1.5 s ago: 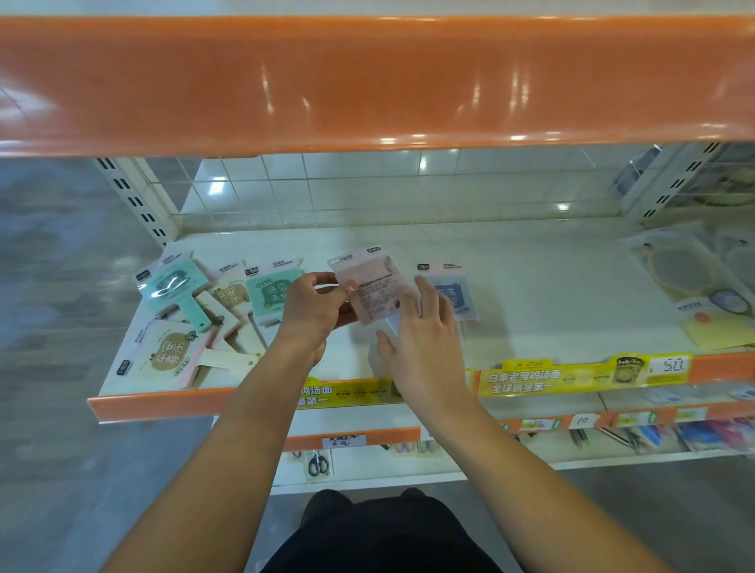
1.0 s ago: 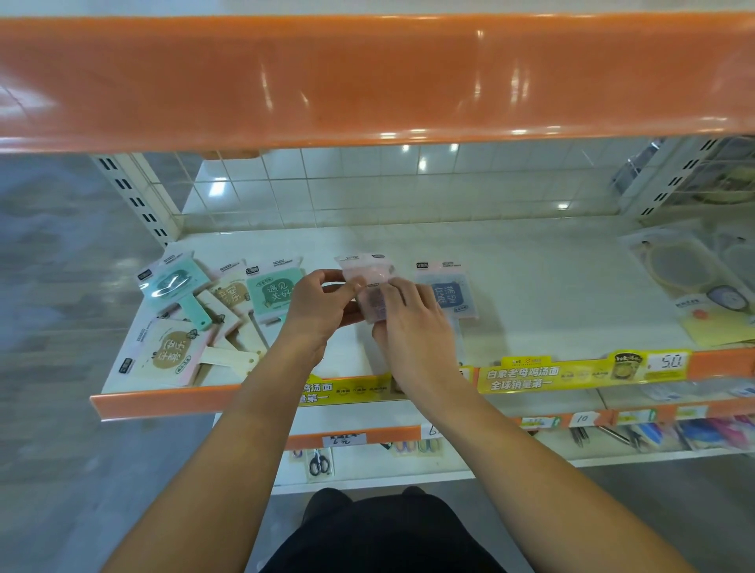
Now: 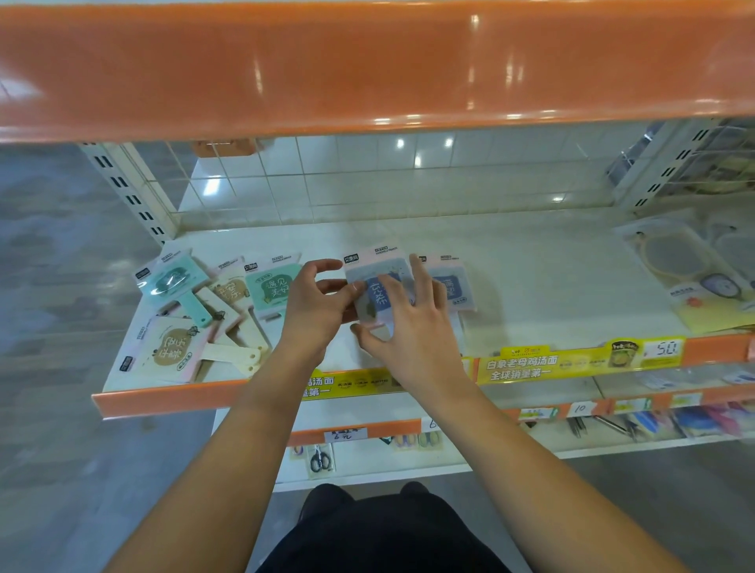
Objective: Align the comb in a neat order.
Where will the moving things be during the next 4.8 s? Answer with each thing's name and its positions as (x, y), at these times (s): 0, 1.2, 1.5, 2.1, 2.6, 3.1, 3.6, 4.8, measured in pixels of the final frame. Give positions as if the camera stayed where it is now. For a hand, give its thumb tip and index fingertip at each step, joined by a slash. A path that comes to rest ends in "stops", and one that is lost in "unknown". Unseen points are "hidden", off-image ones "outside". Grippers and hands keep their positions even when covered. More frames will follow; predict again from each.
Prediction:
blue packaged paddle comb: (381, 292) (377, 296) (381, 290) (393, 284) (395, 288) (399, 288) (405, 290) (384, 294)
blue packaged paddle comb: (448, 289) (448, 289) (439, 286) (439, 281) (444, 284) (448, 285) (454, 286) (433, 290)
left hand: (360, 281)/(341, 265) (367, 287)/(366, 272) (388, 299)/(386, 290) (400, 291)/(400, 281) (404, 299)/(402, 292) (407, 301)/(406, 290) (411, 300)/(408, 291) (203, 314)/(207, 308)
right hand: (358, 327)/(383, 281) (402, 299)/(399, 281) (445, 305)/(431, 289) (440, 289)/(429, 275) (443, 302)/(434, 289) (446, 301)/(437, 287) (450, 298)/(440, 285) (250, 308)/(272, 282)

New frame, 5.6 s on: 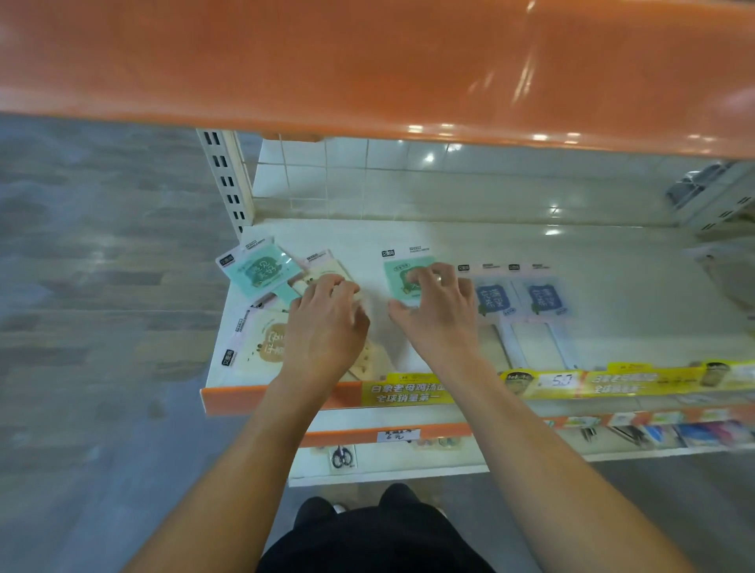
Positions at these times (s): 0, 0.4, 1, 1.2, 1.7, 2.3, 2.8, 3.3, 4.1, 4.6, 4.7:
blue packaged paddle comb: (493, 302) (493, 302) (497, 301) (498, 301) (494, 300) (491, 301) (481, 300) stops
blue packaged paddle comb: (545, 302) (545, 302) (551, 294) (553, 294) (550, 296) (546, 297) (533, 297) (529, 297) stops
green packaged paddle comb: (412, 280) (427, 295) (429, 293) (428, 294) (438, 295) (436, 296) (424, 296) stops
left hand: (357, 309)/(351, 292) (382, 311)/(376, 294) (480, 314)/(466, 284) (488, 321)/(471, 297) (499, 322)/(479, 305) (491, 325)/(472, 311) (480, 331)/(461, 309) (474, 332)/(457, 310) (450, 374)/(423, 345) (386, 378)/(357, 352) (365, 373)/(338, 348)
right hand: (396, 301)/(412, 280) (408, 318)/(425, 298) (515, 300)/(517, 285) (510, 314)/(515, 296) (508, 314)/(510, 295) (508, 315)/(509, 295) (500, 314)/(499, 295) (498, 318)/(497, 293) (468, 354)/(458, 321) (413, 363)/(403, 330) (399, 360)/(390, 328)

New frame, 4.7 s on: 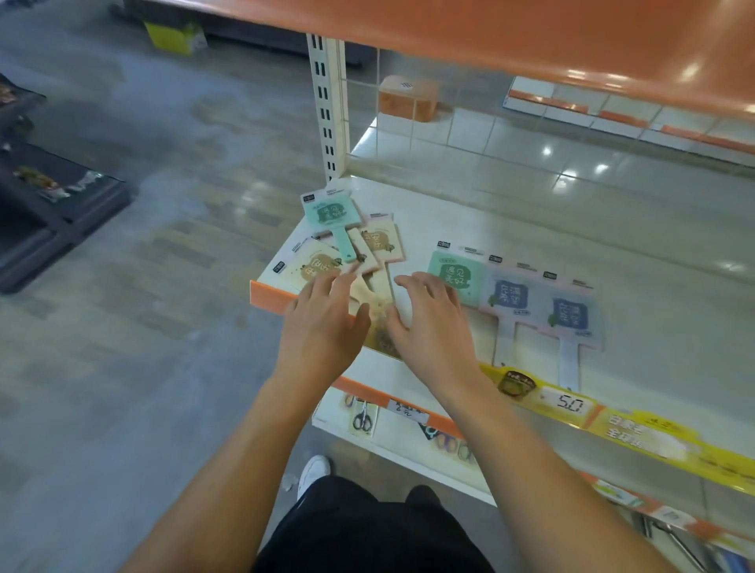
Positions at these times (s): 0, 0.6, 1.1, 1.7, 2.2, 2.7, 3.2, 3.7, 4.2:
green packaged paddle comb: (332, 215) (332, 215) (332, 215) (325, 213) (341, 209) (404, 240) (494, 274) (560, 301) (562, 304)
left hand: (362, 307)/(350, 281) (291, 254)/(291, 241) (287, 254)/(282, 238) (281, 233)/(277, 225) (286, 235)/(286, 223) (341, 257)/(345, 237) (436, 283)/(437, 260) (513, 316)/(510, 285) (521, 318)/(515, 293)
right hand: (395, 308)/(400, 281) (317, 255)/(333, 233) (307, 240)/(326, 218) (301, 229)/(319, 211) (313, 224)/(334, 205) (371, 248)/(399, 234) (466, 284)/(495, 271) (540, 314)/(566, 300) (535, 319)/(569, 301)

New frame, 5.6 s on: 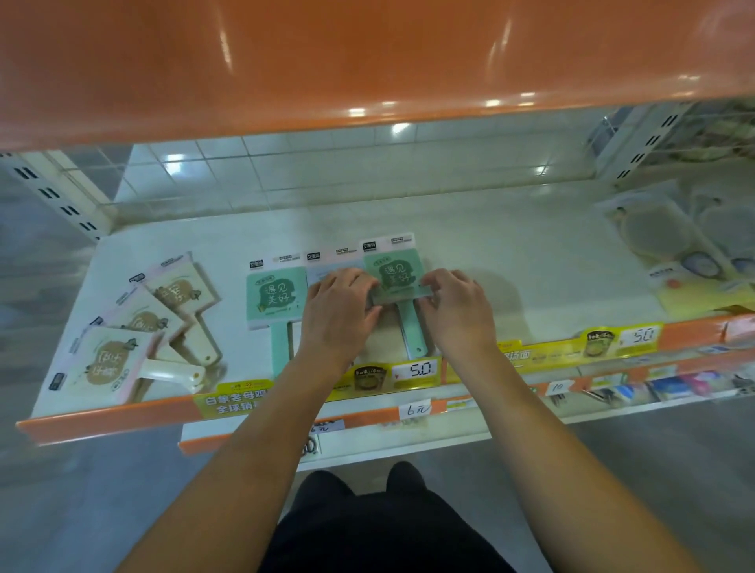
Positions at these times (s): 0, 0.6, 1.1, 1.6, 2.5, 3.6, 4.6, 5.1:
cream packaged paddle comb: (110, 363) (110, 363) (110, 363) (110, 363) (134, 352) (129, 365) (196, 296) (282, 282)
left hand: (379, 303)/(374, 277) (380, 303)/(375, 281) (373, 306)/(376, 278) (323, 323)/(304, 305) (68, 377)/(61, 362) (30, 393)/(20, 378) (108, 343)/(96, 319) (193, 319)/(186, 298)
right hand: (425, 296)/(425, 280) (429, 300)/(423, 284) (431, 294)/(424, 275) (352, 310)/(349, 284) (114, 374)/(116, 343) (77, 401)/(76, 369) (129, 325)/(156, 297) (233, 300)/(256, 281)

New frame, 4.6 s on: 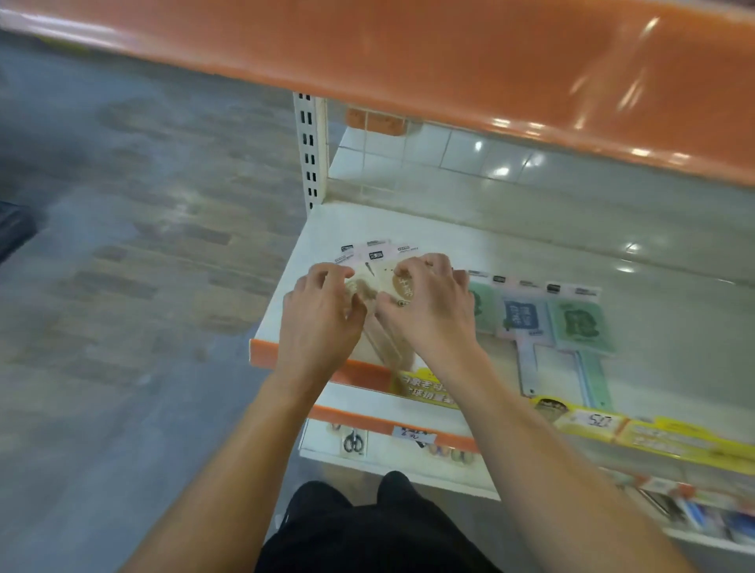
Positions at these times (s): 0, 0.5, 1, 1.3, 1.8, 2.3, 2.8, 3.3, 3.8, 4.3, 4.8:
cream packaged paddle comb: (401, 282) (473, 294) (466, 300) (467, 300) (470, 305) (471, 303) (474, 302) stops
cream packaged paddle comb: (357, 274) (357, 274) (357, 274) (357, 274) (357, 274) (357, 274) (357, 274) (363, 294) (357, 294) (359, 282) (405, 277)
left hand: (355, 300)/(347, 276) (416, 304)/(411, 283) (414, 299)/(408, 283) (427, 303)/(423, 282) (448, 325)/(452, 301) (451, 320)/(451, 310) (439, 310)/(437, 292) (363, 309)/(359, 290) (299, 316)/(293, 295) (294, 300)/(290, 280) (338, 300)/(336, 277)
right hand: (381, 292)/(398, 276) (456, 300)/(472, 289) (444, 299)/(470, 292) (457, 294)/(471, 290) (492, 336)/(487, 314) (497, 333)/(490, 312) (477, 312)/(475, 291) (413, 298)/(415, 269) (336, 328)/(343, 284) (337, 309)/(346, 280) (374, 298)/(392, 273)

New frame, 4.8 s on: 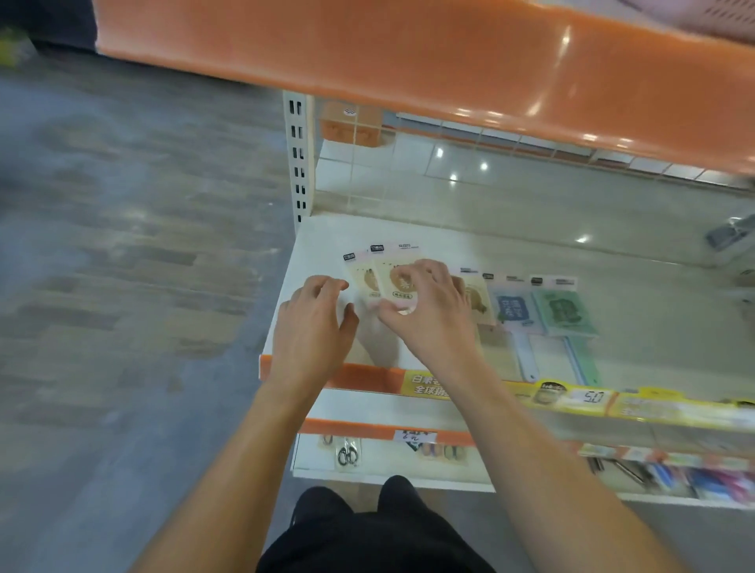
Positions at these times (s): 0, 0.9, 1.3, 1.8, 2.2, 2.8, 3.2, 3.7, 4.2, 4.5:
cream packaged paddle comb: (474, 301) (474, 301) (474, 301) (474, 301) (462, 291) (460, 293) (461, 292) (461, 293) (468, 293) (469, 302)
cream packaged paddle comb: (402, 280) (527, 294) (517, 299) (507, 299) (509, 302) (508, 306) (513, 305) (515, 305) stops
left hand: (347, 307)/(341, 285) (505, 315)/(498, 297) (511, 321)/(498, 305) (493, 308)/(484, 293) (517, 303)/(500, 283) (522, 313)/(505, 290) (520, 314)/(506, 288) (518, 319)/(508, 293) (506, 315)/(494, 288) (486, 319)/(472, 293)
right hand: (383, 301)/(396, 277) (545, 311)/(545, 294) (527, 317)/(534, 300) (509, 309)/(514, 293) (552, 307)/(549, 291) (542, 315)/(545, 300) (566, 315)/(558, 298) (566, 317)/(558, 300) (569, 319)/(568, 296) (526, 317)/(523, 292)

